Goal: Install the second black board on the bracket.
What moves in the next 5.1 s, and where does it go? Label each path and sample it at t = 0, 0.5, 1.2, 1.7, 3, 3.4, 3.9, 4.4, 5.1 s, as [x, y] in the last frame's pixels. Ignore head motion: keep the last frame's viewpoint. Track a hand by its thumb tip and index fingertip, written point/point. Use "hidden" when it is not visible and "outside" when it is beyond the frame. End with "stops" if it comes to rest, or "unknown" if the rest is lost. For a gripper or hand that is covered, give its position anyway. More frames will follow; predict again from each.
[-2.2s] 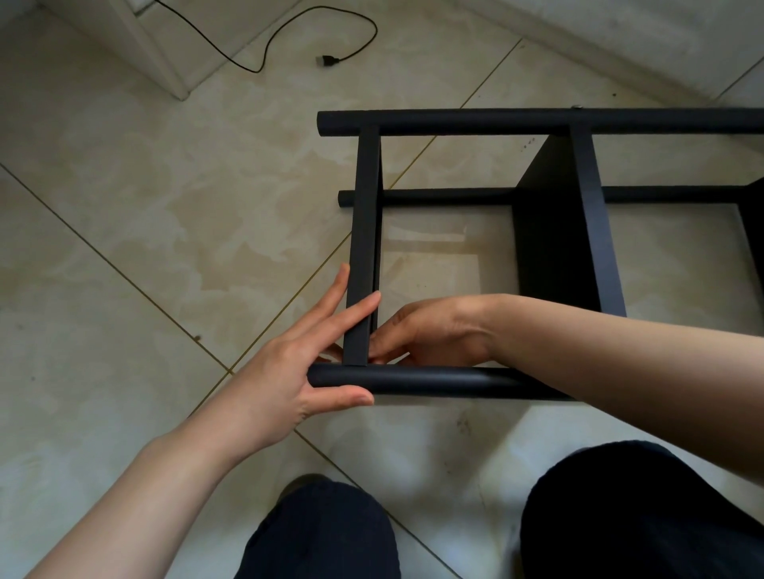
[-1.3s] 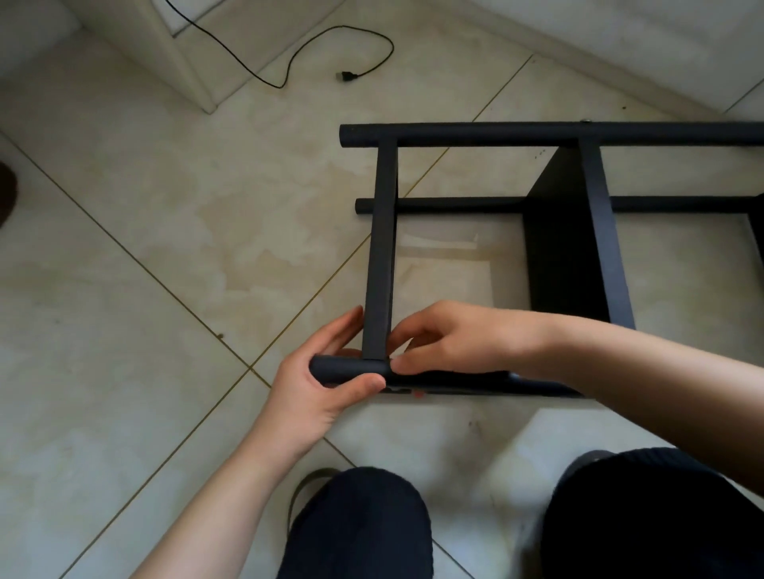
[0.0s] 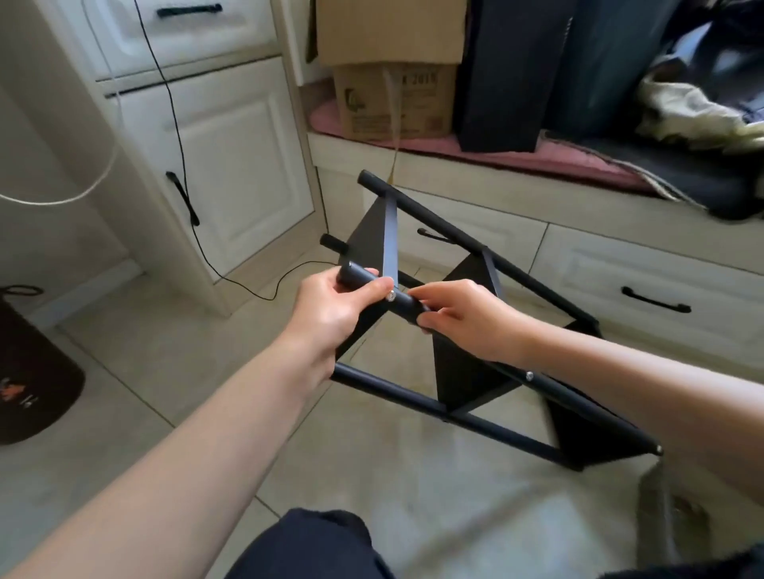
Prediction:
black three-tier shelf rack: [472, 340] [546, 350] [663, 362] [629, 345] [585, 333] [587, 343] [608, 360] [651, 371] [663, 372]
left hand: [390, 282]/[381, 277] [613, 181]/[563, 165] outside [747, 304]/[735, 208] [504, 242]/[504, 178] [468, 220]/[453, 180] [642, 247]/[544, 164] outside outside
right hand: [419, 316]/[398, 301] [591, 275]/[580, 232] [755, 346]/[742, 322] [685, 368]/[683, 359] [752, 305]/outside outside outside outside outside

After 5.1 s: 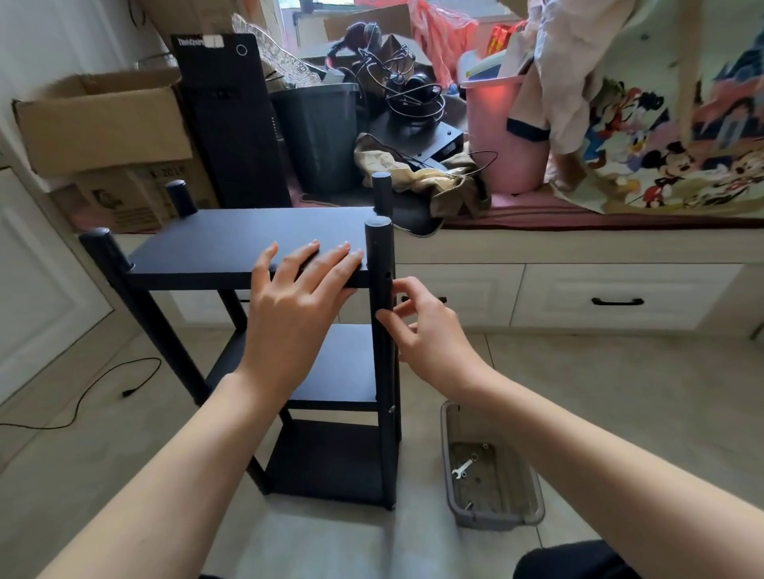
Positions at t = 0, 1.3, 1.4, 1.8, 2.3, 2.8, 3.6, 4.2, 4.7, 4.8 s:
black three-tier shelf rack: [322, 362] [333, 349] [336, 350] [335, 351] [308, 352] [308, 352] [299, 352] stops
silver bolt: hidden [464, 508] [464, 508] [456, 472] [444, 415] [418, 295] [406, 276] [404, 275] stops
left hand: [342, 281]/[344, 249] [366, 274]/[361, 252] [366, 273]/[361, 251] [367, 274]/[362, 252] [367, 284]/[355, 256] [361, 302]/[366, 303] [378, 281]/[386, 275] stops
right hand: [379, 305]/[378, 289] [472, 502]/[467, 493] [472, 503]/[467, 496] [477, 487]/[465, 477] [467, 417]/[465, 415] [432, 309]/[436, 304] [415, 297]/[422, 293] [410, 285]/[415, 283] [406, 279]/[410, 278] [406, 281]/[408, 279]

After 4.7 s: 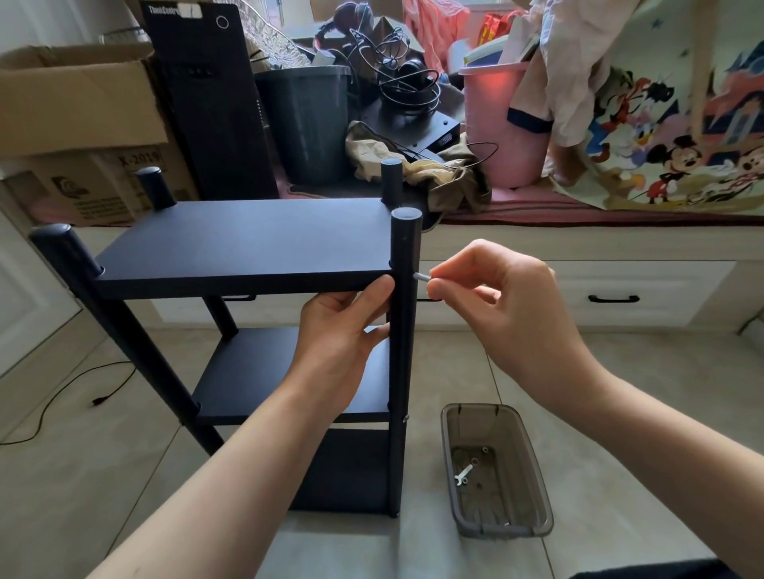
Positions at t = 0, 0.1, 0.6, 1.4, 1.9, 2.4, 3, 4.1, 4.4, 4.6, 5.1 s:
right hand: [426, 284]/[431, 283] [425, 286]/[428, 284] [416, 280]/[418, 276] [416, 279]/[425, 278] [418, 282]/[424, 276] [418, 280]/[424, 274] [418, 277]/[424, 284] [408, 272]/[415, 289] [415, 279]/[423, 275] [417, 280]/[423, 273] [402, 273]/[416, 280]

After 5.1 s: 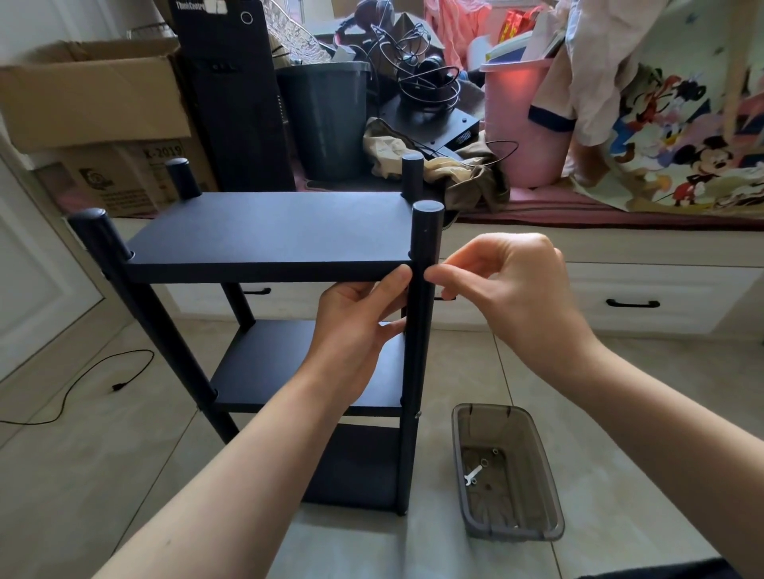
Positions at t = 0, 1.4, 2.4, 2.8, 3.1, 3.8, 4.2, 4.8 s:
black three-tier shelf rack: [310, 363] [311, 366] [306, 367] [307, 369] [306, 368] [301, 374] [297, 372] [299, 380]
silver bolt: hidden hidden [440, 277] [438, 278] [436, 278] [430, 290] [421, 284] [418, 291]
left hand: [406, 272]/[421, 264] [409, 276]/[418, 260] [406, 272]/[420, 263] [406, 269]/[422, 258] [406, 269]/[422, 260] [394, 282]/[410, 269] [395, 273]/[406, 262] [390, 304]/[370, 328]
right hand: [423, 269]/[436, 276] [428, 280]/[414, 200] [439, 286]/[425, 192] [432, 282]/[423, 192] [428, 284]/[424, 194] [433, 288]/[415, 205] [421, 279]/[411, 202] [420, 281]/[409, 208]

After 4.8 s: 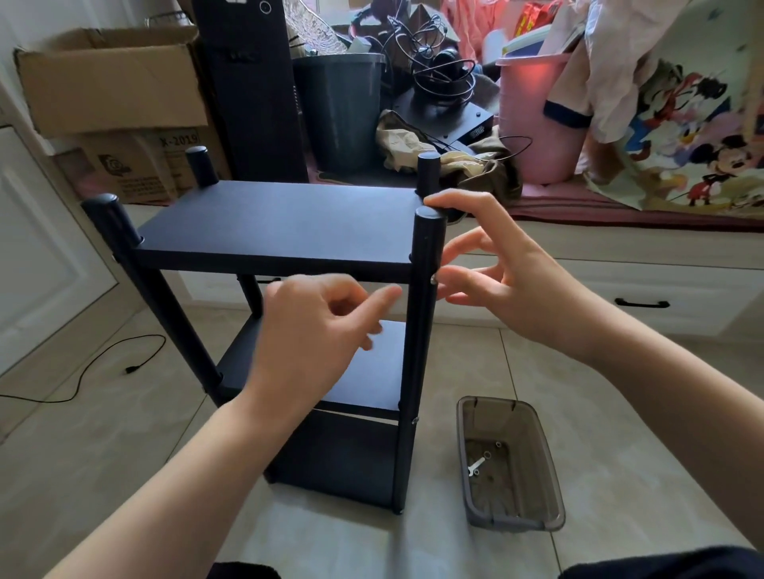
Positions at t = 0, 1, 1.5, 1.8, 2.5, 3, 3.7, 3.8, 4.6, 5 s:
black three-tier shelf rack: [316, 361] [320, 356] [321, 356] [328, 355] [351, 336] [371, 315] [372, 318] [370, 320] [344, 349] [338, 355]
small metal nut: hidden hidden hidden hidden hidden hidden hidden hidden [455, 358] [452, 332]
left hand: [406, 290]/[386, 314] [441, 274]/[418, 244] [438, 271]/[413, 236] [435, 270]/[411, 237] [439, 260]/[411, 239] [440, 263]/[411, 243] [444, 259]/[415, 242] [444, 256]/[415, 242] [448, 264]/[413, 230] [444, 257]/[423, 240]
right hand: [435, 270]/[427, 197] [427, 227]/[400, 263] [426, 235]/[401, 256] [467, 288]/[449, 308] [492, 462]/[486, 467] [478, 480]/[478, 478] [479, 468]/[486, 466] [473, 463]/[487, 467] [461, 348]/[454, 364] [460, 324]/[445, 339]

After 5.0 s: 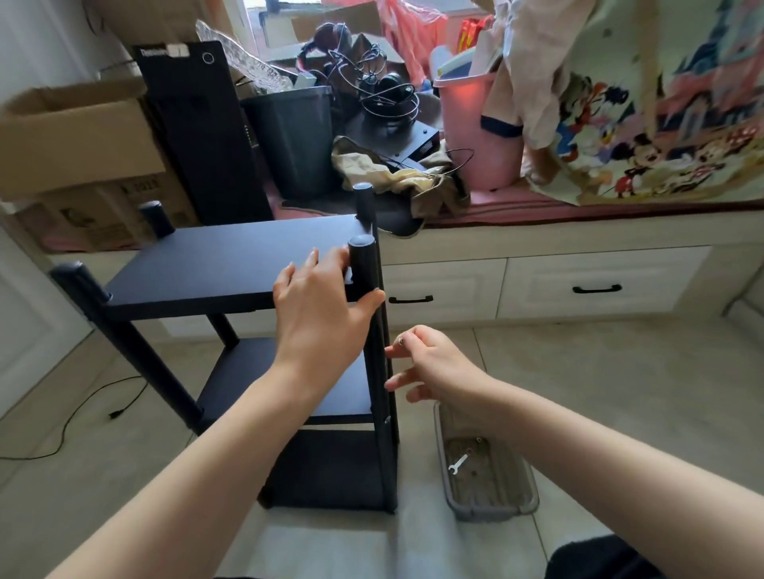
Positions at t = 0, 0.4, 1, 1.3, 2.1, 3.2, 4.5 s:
black three-tier shelf rack: [290, 378] [279, 356] [213, 397] [191, 446] [199, 474] [173, 465] [176, 467]
small metal nut: [400, 343] [346, 306] [207, 310] [155, 389] [159, 471] hidden hidden
left hand: [375, 281]/[357, 267] [316, 237]/[298, 224] [69, 318]/[54, 322] [27, 464]/[11, 460] [58, 577]/[56, 560] [57, 578]/[63, 522] outside/[70, 535]
right hand: [406, 335]/[394, 350] [351, 312]/[334, 310] [208, 311]/[199, 320] [155, 386]/[153, 400] [156, 463]/[159, 479] [101, 535]/[99, 539] [77, 564]/[75, 575]

